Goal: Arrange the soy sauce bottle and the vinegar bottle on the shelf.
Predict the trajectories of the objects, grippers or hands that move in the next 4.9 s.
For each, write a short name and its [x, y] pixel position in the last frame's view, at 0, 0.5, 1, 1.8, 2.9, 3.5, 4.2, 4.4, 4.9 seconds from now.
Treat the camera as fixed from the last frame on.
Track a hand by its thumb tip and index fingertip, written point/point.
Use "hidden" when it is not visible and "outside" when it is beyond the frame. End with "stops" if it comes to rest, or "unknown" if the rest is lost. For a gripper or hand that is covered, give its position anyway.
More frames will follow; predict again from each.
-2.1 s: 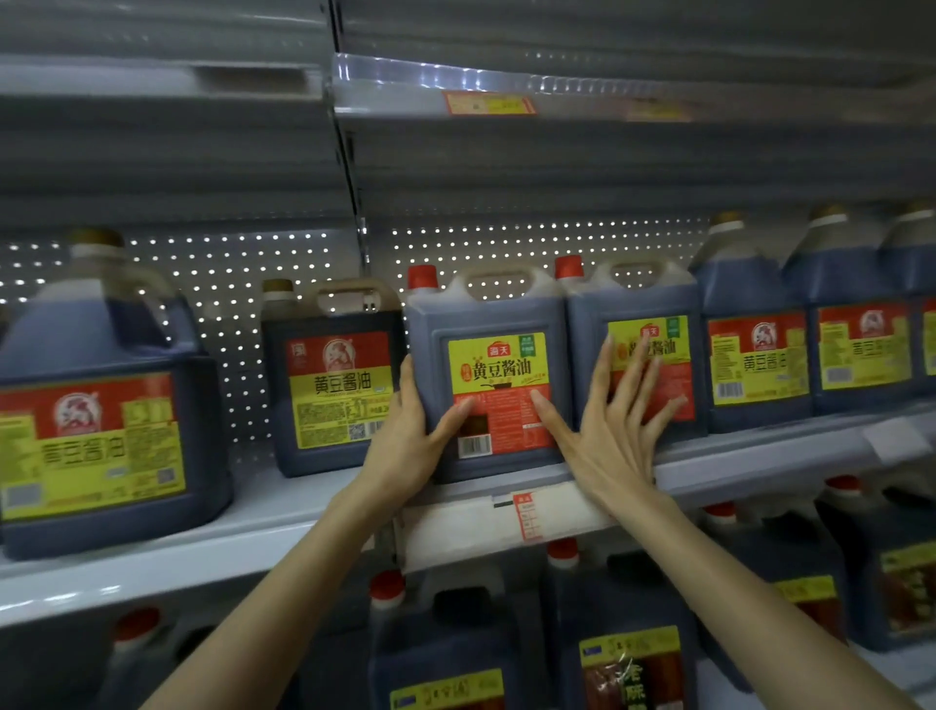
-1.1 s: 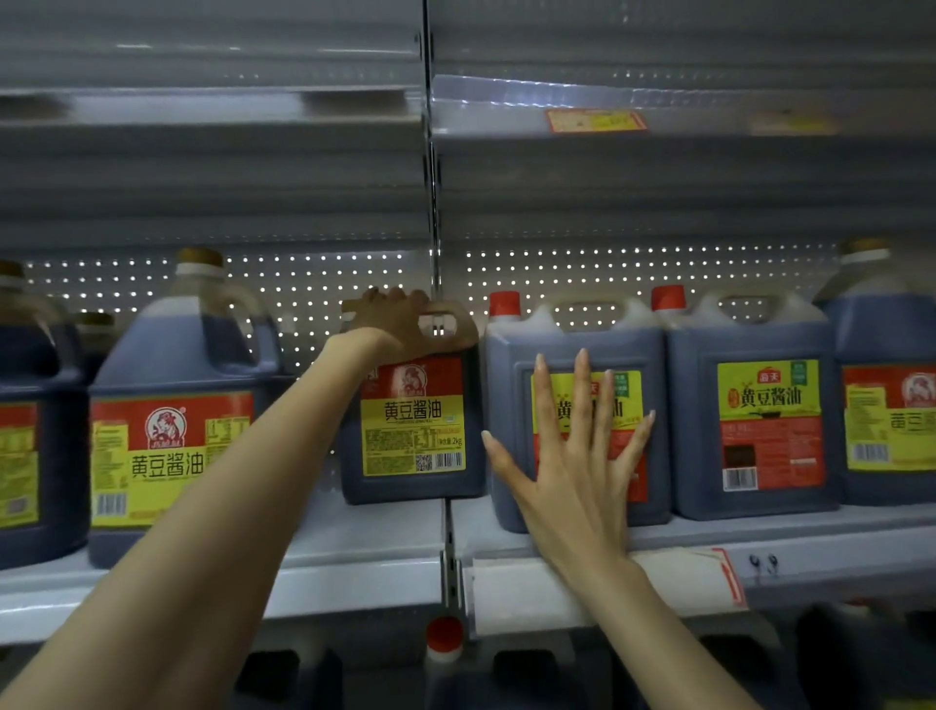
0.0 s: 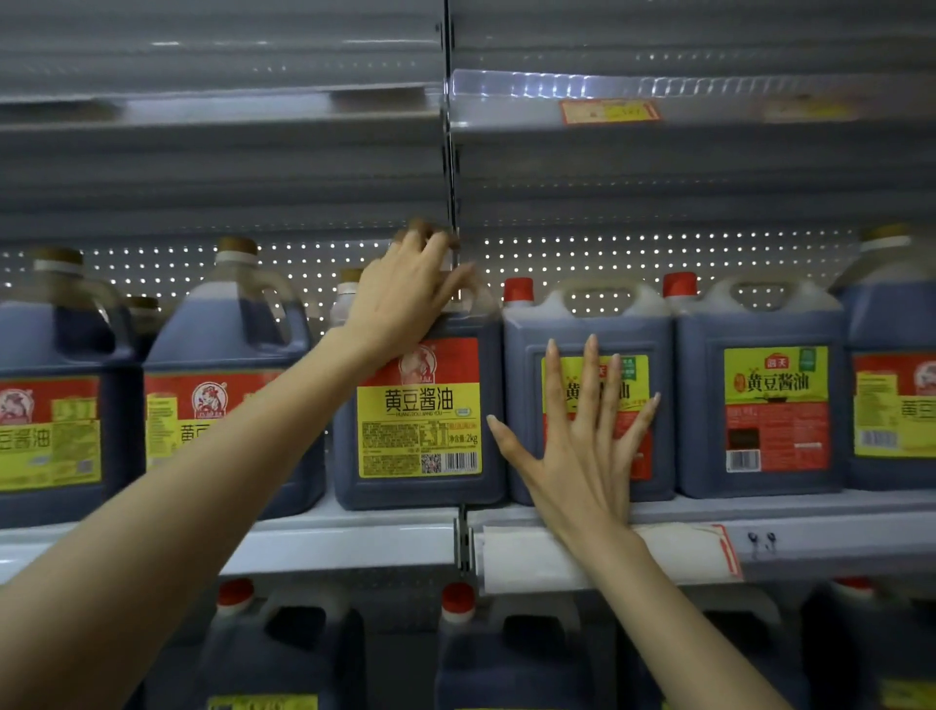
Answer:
tapered soy sauce jug with gold cap: [231, 392] [231, 392] [231, 392] [231, 392] [267, 399] [246, 398] [262, 397] stops
tapered soy sauce jug with gold cap: [61, 403] [61, 403] [61, 403] [61, 403] [61, 403] [61, 403] [61, 403] [61, 403] [81, 403]
left hand: [472, 263]/[451, 246] [480, 347]/[451, 319] [413, 403]/[401, 331] [184, 388]/[112, 319] [232, 381]/[241, 370] [192, 415]/[206, 387] outside outside outside
right hand: [493, 416]/[553, 344] [491, 422]/[555, 347] [472, 439]/[541, 354] [259, 436]/[338, 355] [250, 448]/[365, 366] [270, 439]/[372, 366] outside/[88, 373] [5, 433]/[108, 357] outside/[46, 351]

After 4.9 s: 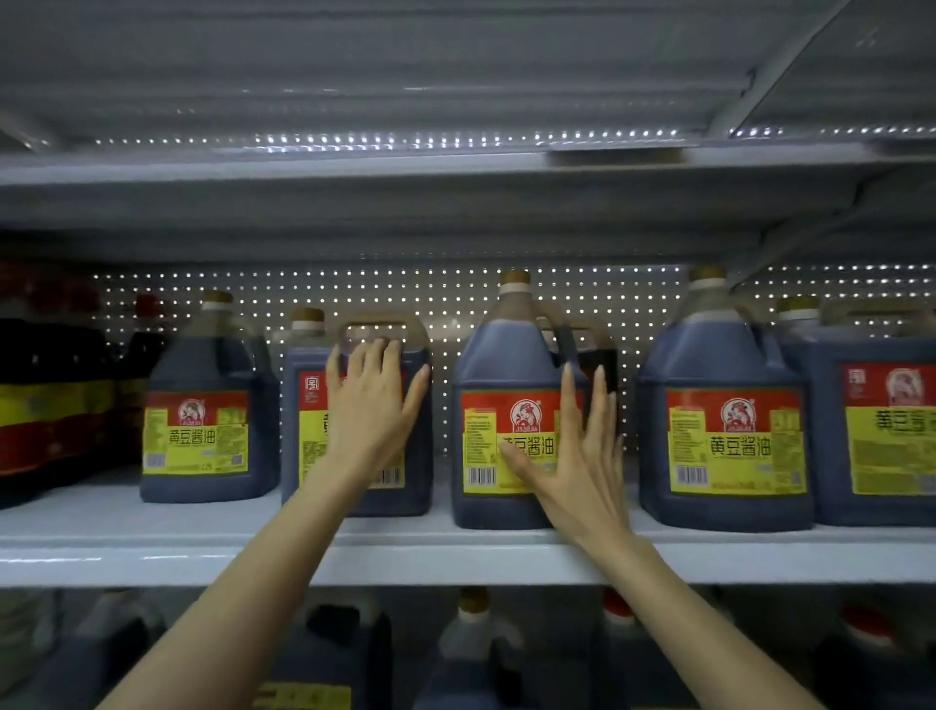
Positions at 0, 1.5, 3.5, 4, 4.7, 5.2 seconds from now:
tapered soy sauce jug with gold cap: [518, 413] [447, 411] [412, 409] stops
square soy sauce jug with gold cap: [597, 384] [597, 384] hidden [558, 409] [569, 418] [568, 418]
square soy sauce jug with gold cap: [355, 419] [304, 420] [261, 413] stops
left hand: [423, 361]/[390, 338] [386, 337]/[349, 342] unknown
right hand: [504, 448]/[574, 365] [406, 466]/[488, 362] unknown

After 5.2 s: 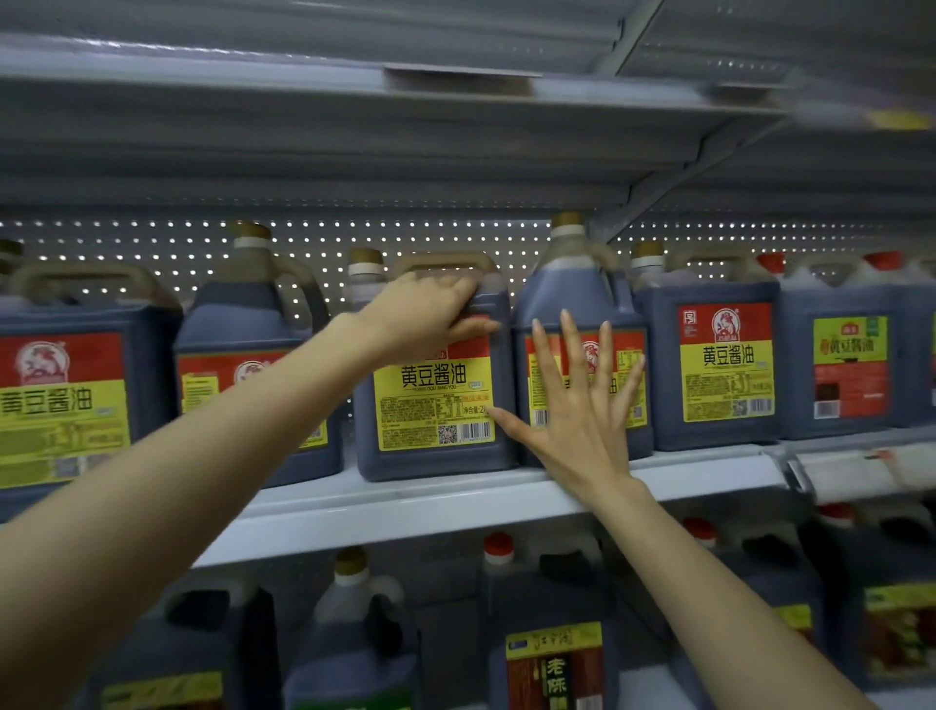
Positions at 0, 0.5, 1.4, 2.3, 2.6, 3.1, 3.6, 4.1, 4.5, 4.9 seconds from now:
tapered soy sauce jug with gold cap: [257, 369] [257, 369] [263, 374] [275, 376] [280, 371] [279, 372] [286, 372] [278, 371] stops
left hand: [497, 327]/[474, 289] [283, 362]/[253, 300] [286, 276]/[242, 261] [281, 257]/[260, 270] [290, 253]/[271, 265] [289, 253]/[265, 264] [281, 246]/[265, 269] [245, 348]/[211, 282] [2, 407]/outside outside
right hand: [492, 407]/[539, 323] [345, 392]/[378, 319] [348, 413]/[395, 332] [339, 416]/[393, 337] [336, 416]/[393, 337] [336, 423]/[393, 337] [340, 414]/[391, 333] [290, 424]/[347, 339] [122, 445]/[180, 352] [75, 432]/[156, 340]

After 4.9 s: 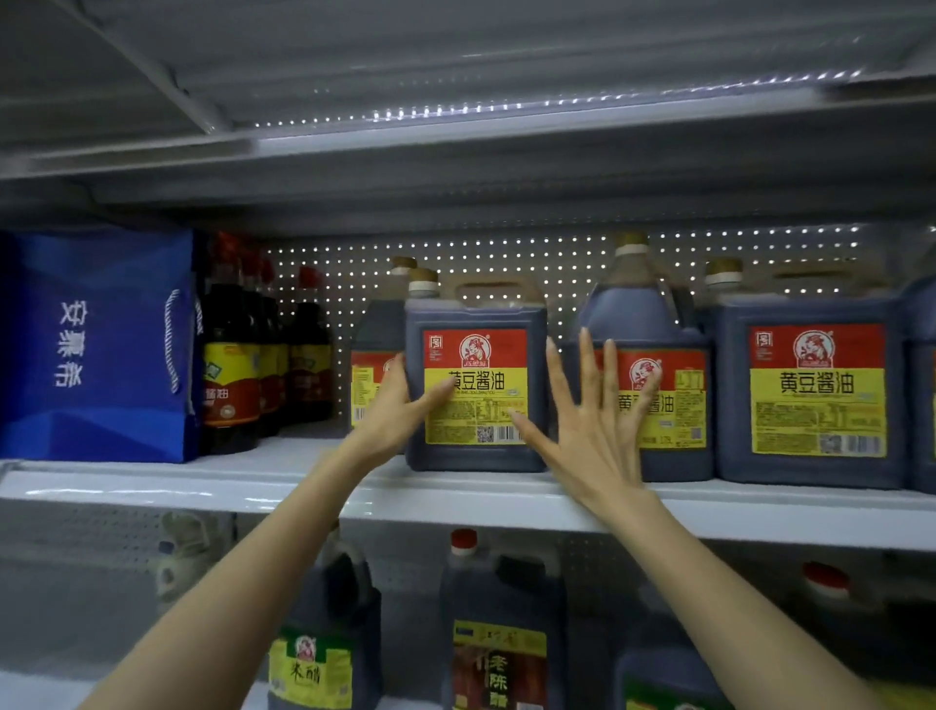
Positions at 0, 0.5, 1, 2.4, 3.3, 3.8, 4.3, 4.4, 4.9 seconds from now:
square soy sauce jug with gold cap: [475, 378] [474, 376] [471, 377] [494, 380] [481, 377] stops
left hand: [465, 378]/[420, 358] [456, 384]/[427, 393] [535, 296]/[488, 229] [543, 266]/[523, 276] [375, 356]/[300, 303] [401, 358]/[392, 382] [394, 373]/[392, 378] [389, 372]/[389, 375] [373, 370]/[375, 372]
right hand: [512, 404]/[554, 336] [519, 398]/[575, 330] [524, 396]/[583, 332] [536, 396]/[617, 338] [402, 382]/[452, 315] [410, 398]/[453, 338] stops

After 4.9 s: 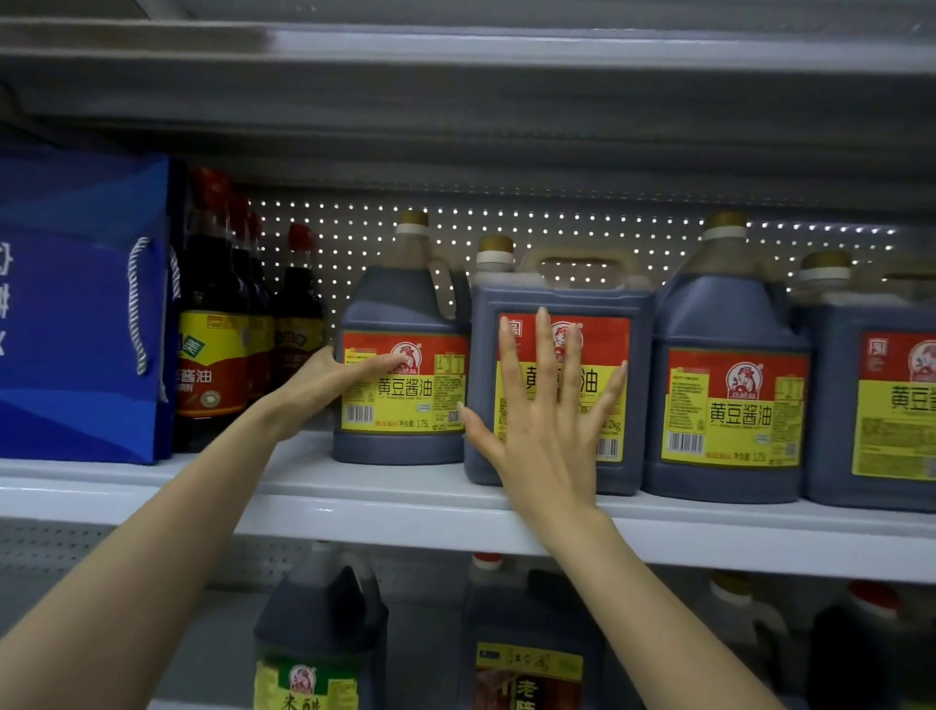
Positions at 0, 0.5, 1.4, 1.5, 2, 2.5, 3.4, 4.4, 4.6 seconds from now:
tapered soy sauce jug with gold cap: [404, 351] [394, 354] [390, 356] [390, 354] [384, 354] [384, 354] [384, 354] hidden hidden
left hand: [406, 358]/[400, 360] [387, 362]/[386, 356] [379, 350]/[379, 355] [372, 351]/[374, 357] [506, 415]/[504, 329] [542, 431]/[542, 357] [675, 544]/[627, 406] unknown
right hand: [464, 401]/[514, 323] [452, 403]/[514, 326] [449, 409]/[514, 326] [450, 406]/[514, 326] [554, 409]/[604, 324] [563, 410]/[607, 333] [797, 547]/[858, 441] unknown

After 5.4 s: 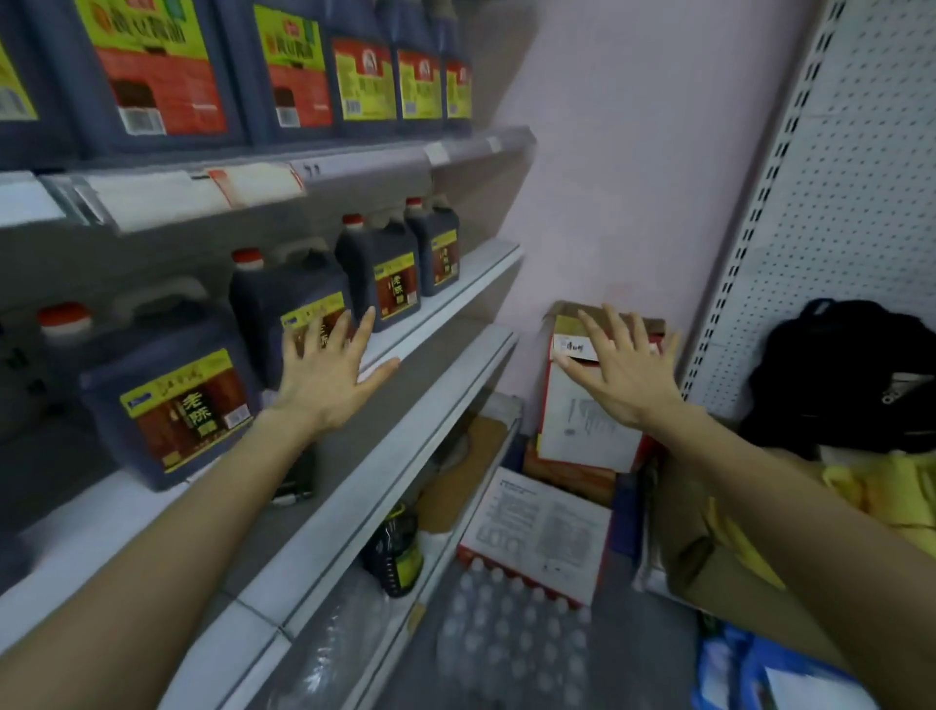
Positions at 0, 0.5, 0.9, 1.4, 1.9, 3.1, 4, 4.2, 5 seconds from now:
left hand: [393, 356]/[369, 302] [474, 303]/[437, 265] [474, 270]/[440, 240] [482, 242]/[448, 220] [503, 236]/[460, 221] [472, 229]/[428, 216] [403, 257]/[361, 211] [401, 257]/[360, 211] [399, 251]/[358, 208]
right hand: [558, 356]/[581, 307] [605, 304]/[610, 271] [578, 277]/[578, 249] [564, 248]/[570, 223] [546, 230]/[538, 207] [473, 230]/[461, 209] [408, 216]/[406, 209] [409, 216]/[407, 210] [429, 204]/[424, 212]

